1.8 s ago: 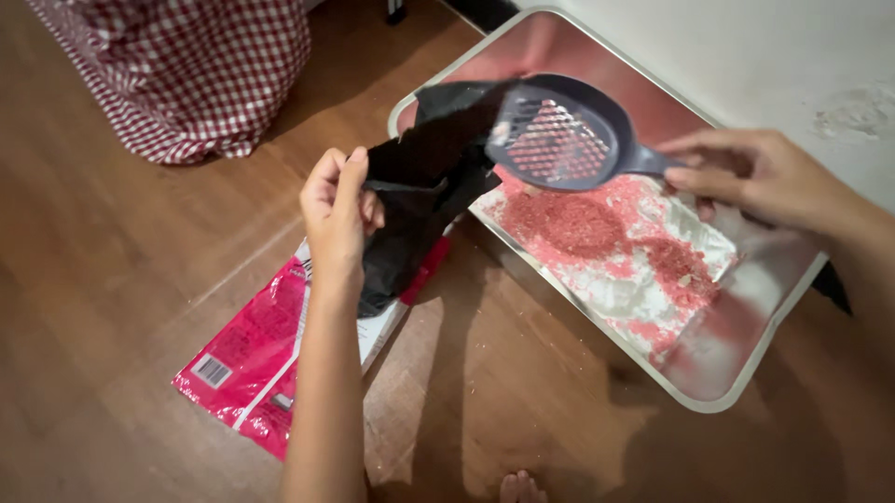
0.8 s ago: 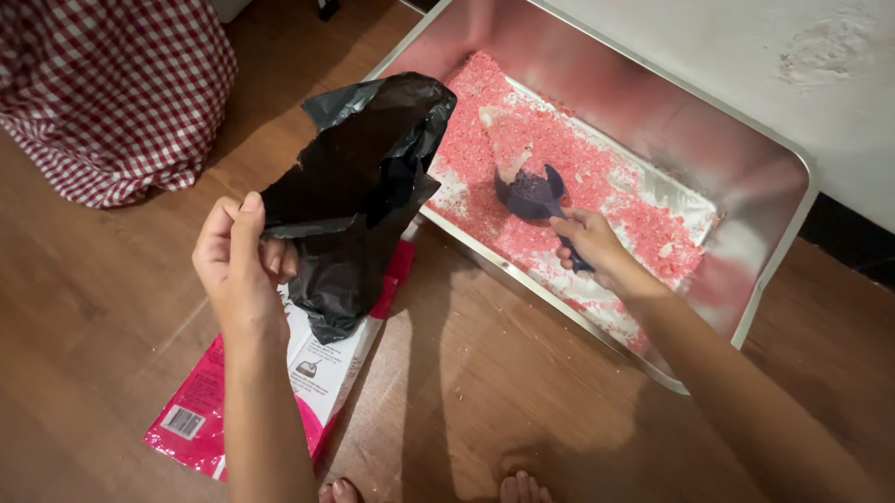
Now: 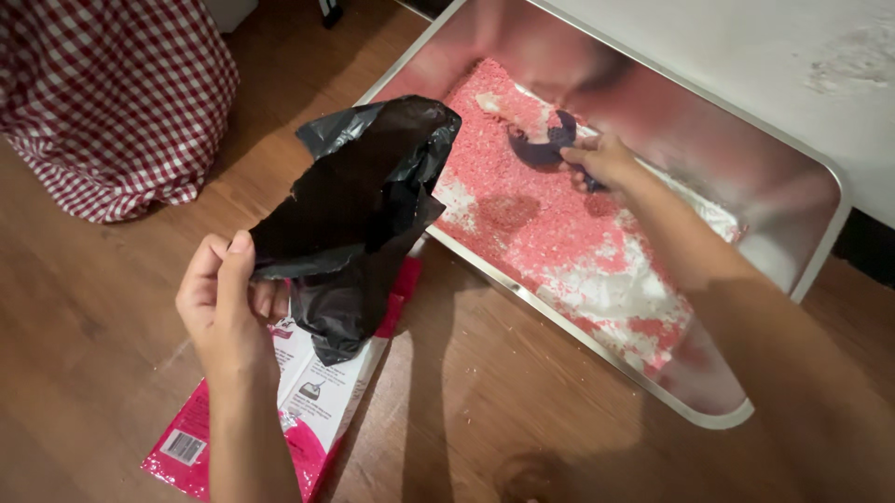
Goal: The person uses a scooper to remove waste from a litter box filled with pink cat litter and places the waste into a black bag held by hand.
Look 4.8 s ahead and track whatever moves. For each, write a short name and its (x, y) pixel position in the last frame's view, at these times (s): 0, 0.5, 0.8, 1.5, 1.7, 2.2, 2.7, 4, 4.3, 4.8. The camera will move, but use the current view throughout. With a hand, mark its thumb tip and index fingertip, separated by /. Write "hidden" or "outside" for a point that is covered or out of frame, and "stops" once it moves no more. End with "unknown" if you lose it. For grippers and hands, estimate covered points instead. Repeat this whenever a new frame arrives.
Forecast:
dark purple litter scoop: (550, 147) (525, 110) (514, 91) (521, 96) (537, 108) (559, 163) (554, 172) (579, 187) (589, 194) (581, 196)
black plastic bag: (357, 217) (351, 199) (353, 186) (348, 189) (356, 195) (365, 215) (368, 219) (378, 224) stops
large pale litter clump: (517, 115) (496, 76) (491, 64) (500, 58) (516, 77) (540, 135) (535, 154) (554, 165) (579, 158) (565, 170)
left hand: (239, 237)/(238, 279) (233, 237)/(233, 269) (230, 229)/(235, 256) (231, 233)/(233, 260) (238, 229)/(242, 262) (248, 231)/(251, 268) (262, 230)/(262, 269) (266, 230)/(266, 269) (275, 228)/(272, 267) (283, 229)/(281, 269)
right hand: (563, 150)/(564, 156) (544, 121)/(544, 121) (537, 116)/(532, 119) (549, 140)/(545, 129) (566, 159)/(563, 140) (590, 211)/(586, 196) (593, 228)/(587, 206) (607, 249)/(600, 228) (615, 240)/(606, 225) (601, 251)/(597, 233)

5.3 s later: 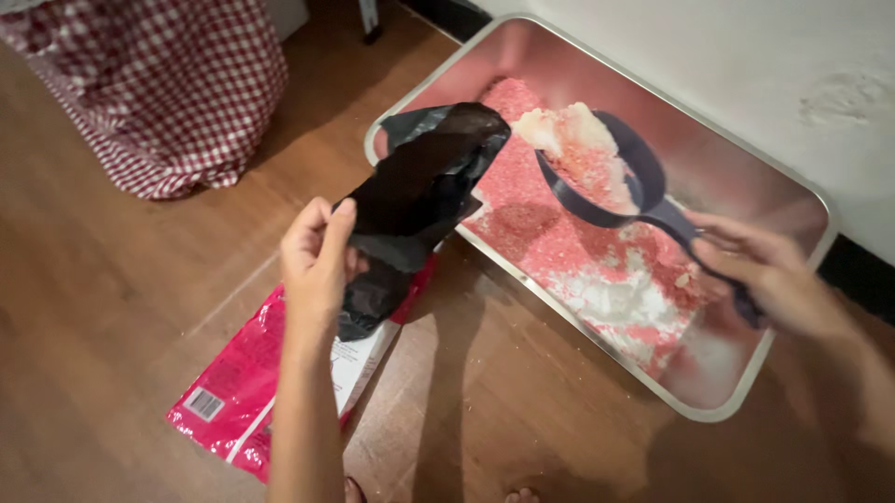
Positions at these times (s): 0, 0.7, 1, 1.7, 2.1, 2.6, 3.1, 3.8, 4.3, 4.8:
dark purple litter scoop: (618, 182) (495, 211) (419, 210) (445, 198) (580, 173) (689, 256) (679, 245) (635, 200) (656, 206) (656, 222)
black plastic bag: (410, 203) (386, 197) (363, 210) (371, 248) (399, 220) (392, 210) (395, 200) (407, 195) (416, 197) (417, 203)
large pale litter clump: (579, 152) (452, 204) (398, 211) hidden hidden hidden hidden hidden hidden hidden
left hand: (344, 204)/(343, 237) (358, 209)/(355, 237) (368, 221)/(366, 251) (336, 206)/(333, 237) (334, 194)/(332, 226) (285, 196)/(283, 222) (284, 202)/(282, 226) (305, 202)/(304, 229) (315, 199)/(313, 234) (317, 203)/(315, 232)
right hand: (702, 253)/(683, 223) (593, 228)/(574, 213) (441, 189)/(449, 193) (535, 194)/(510, 172) (705, 211)/(673, 186) (742, 281)/(734, 264) (720, 268)/(716, 245) (679, 232)/(675, 214) (692, 264)/(689, 240) (692, 275)/(690, 250)

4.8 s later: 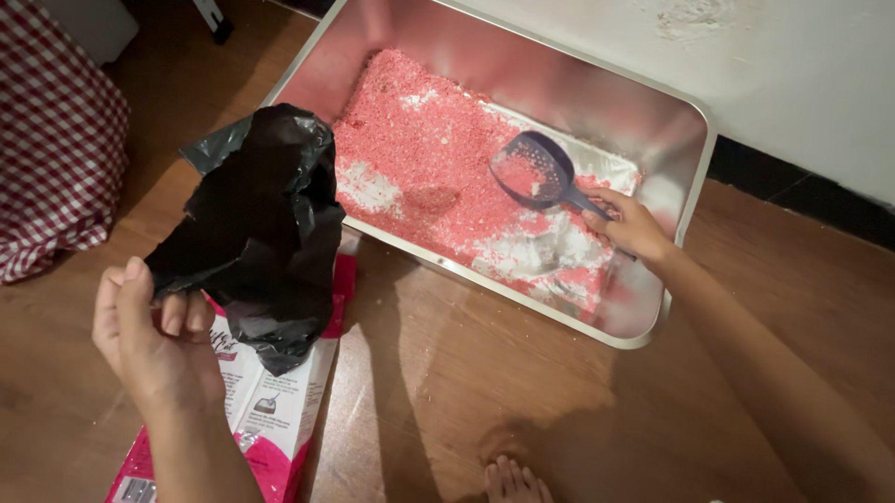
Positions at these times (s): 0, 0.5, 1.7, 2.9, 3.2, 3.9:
dark purple litter scoop: (541, 175) (538, 166) (476, 130) (539, 241) (502, 230) (453, 213)
right hand: (584, 218)/(578, 194) (579, 214)/(571, 194) (507, 152)/(505, 132) (588, 247)/(579, 238) (538, 245)/(536, 232) (489, 240)/(483, 224)

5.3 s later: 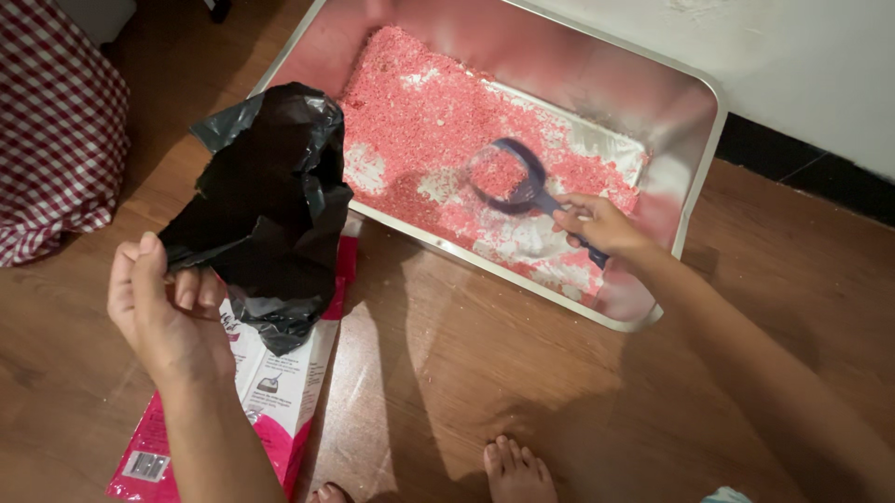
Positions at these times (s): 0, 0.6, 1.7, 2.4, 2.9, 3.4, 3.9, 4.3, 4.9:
dark purple litter scoop: (516, 182) (517, 176) (515, 149) (371, 158) (253, 218) (175, 251) (244, 188) (480, 99) (623, 219)
black plastic bag: (268, 210) (272, 209) (291, 211) (245, 236) (214, 234) (184, 267) (259, 253) (270, 216) (267, 226)
left hand: (146, 238)/(152, 273) (149, 237)/(157, 273) (228, 240)/(216, 264) (205, 254)/(194, 282) (204, 264)/(192, 291) (126, 274)/(132, 305) (192, 200)/(208, 210) (208, 239)/(185, 253) (249, 232)/(188, 243)
right hand: (556, 216)/(548, 207) (563, 211)/(554, 203) (581, 195)/(563, 180) (507, 183)/(472, 150) (278, 189)/(326, 185) (230, 218)/(228, 208) (312, 160)/(312, 124) (596, 102)/(577, 103) (671, 215)/(661, 196)

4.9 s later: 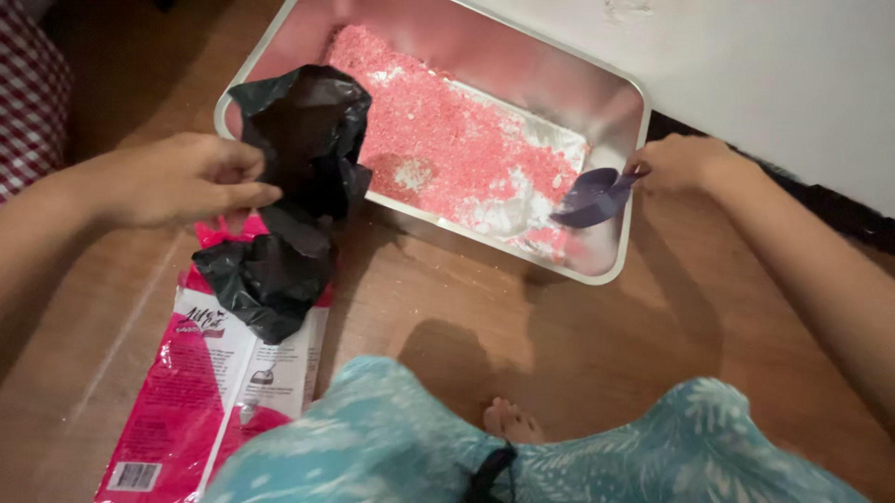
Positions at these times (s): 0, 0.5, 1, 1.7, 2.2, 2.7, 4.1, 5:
dark purple litter scoop: (596, 196) (628, 167) (522, 141) (492, 201) (459, 182) (427, 172) (346, 146) (355, 119)
black plastic bag: (294, 193) (301, 193) (282, 195) (274, 205) (267, 227) (263, 242) (333, 130) (328, 158)
left hand: (278, 197)/(220, 208) (284, 212)/(241, 226) (195, 239)/(195, 259) (209, 269)/(181, 303) (195, 300)/(168, 324) (191, 317)/(169, 331) (357, 184)/(352, 166) (289, 124)/(281, 91)
right hand: (637, 187)/(627, 173) (623, 124)/(620, 117) (557, 118)/(556, 117) (534, 207)/(519, 192) (505, 196)/(486, 177) (459, 182)/(444, 168) (365, 161)/(366, 163) (390, 144)/(382, 128)

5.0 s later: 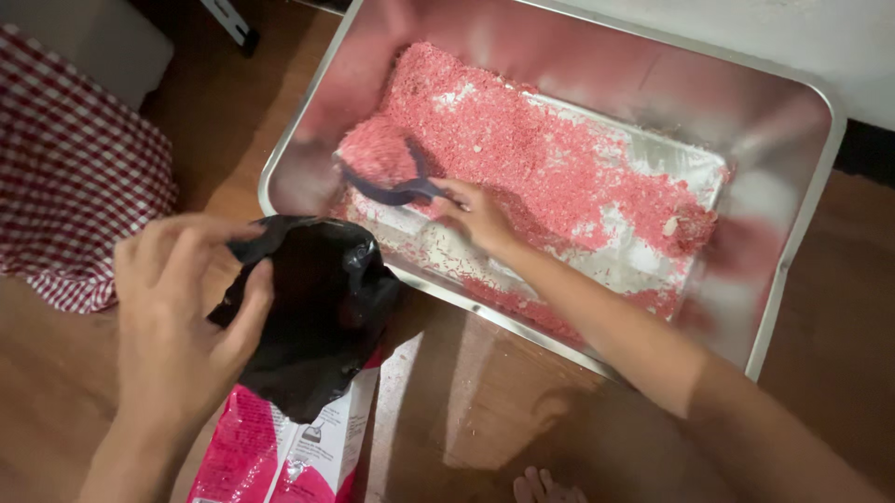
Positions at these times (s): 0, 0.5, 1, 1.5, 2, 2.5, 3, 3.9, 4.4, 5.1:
dark purple litter scoop: (392, 173) (457, 160) (474, 145) (490, 141) (525, 127) (544, 163) (509, 170) (515, 156) (529, 175) (514, 193)
black plastic bag: (310, 307) (334, 330) (349, 341) (347, 337) (350, 338) (355, 337) (352, 333) (337, 367) (329, 362) (339, 362)
left hand: (263, 271)/(248, 237) (296, 280)/(296, 241) (324, 375)/(338, 332) (328, 375)/(341, 333) (326, 374)/(336, 328) (337, 366)/(347, 294) (342, 359)/(346, 298) (309, 304)/(310, 289) (293, 289)/(287, 269) (286, 333)/(267, 297)
right hand: (431, 201)/(424, 178) (504, 198)/(502, 167) (517, 193)/(521, 161) (552, 171)/(550, 157) (570, 173)/(579, 145) (588, 185)/(584, 158) (552, 186)/(547, 162) (572, 203)/(566, 185) (575, 220)/(572, 200) (571, 223)/(571, 203)

